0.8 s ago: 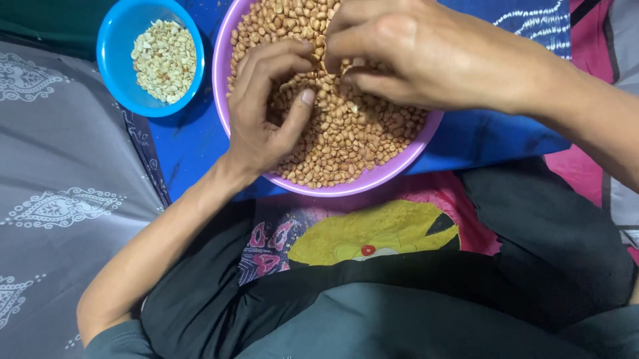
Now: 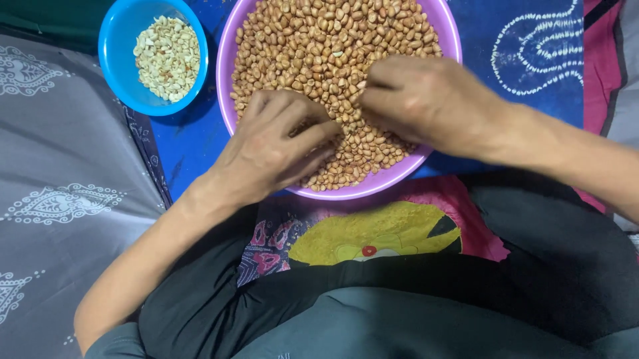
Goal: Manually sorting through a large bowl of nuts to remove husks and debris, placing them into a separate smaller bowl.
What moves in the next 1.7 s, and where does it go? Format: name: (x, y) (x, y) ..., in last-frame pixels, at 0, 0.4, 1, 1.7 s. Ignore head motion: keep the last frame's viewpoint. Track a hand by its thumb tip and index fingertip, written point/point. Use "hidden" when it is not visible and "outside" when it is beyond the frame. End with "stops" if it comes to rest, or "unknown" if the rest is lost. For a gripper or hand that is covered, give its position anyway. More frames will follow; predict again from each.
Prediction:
left hand: (332, 144)/(338, 125) (308, 150)/(316, 130) (309, 162)/(311, 153) (305, 153)/(317, 136)
right hand: (374, 100)/(382, 103) (361, 122)/(363, 125) (415, 41)/(406, 20) (396, 27)/(382, 10)

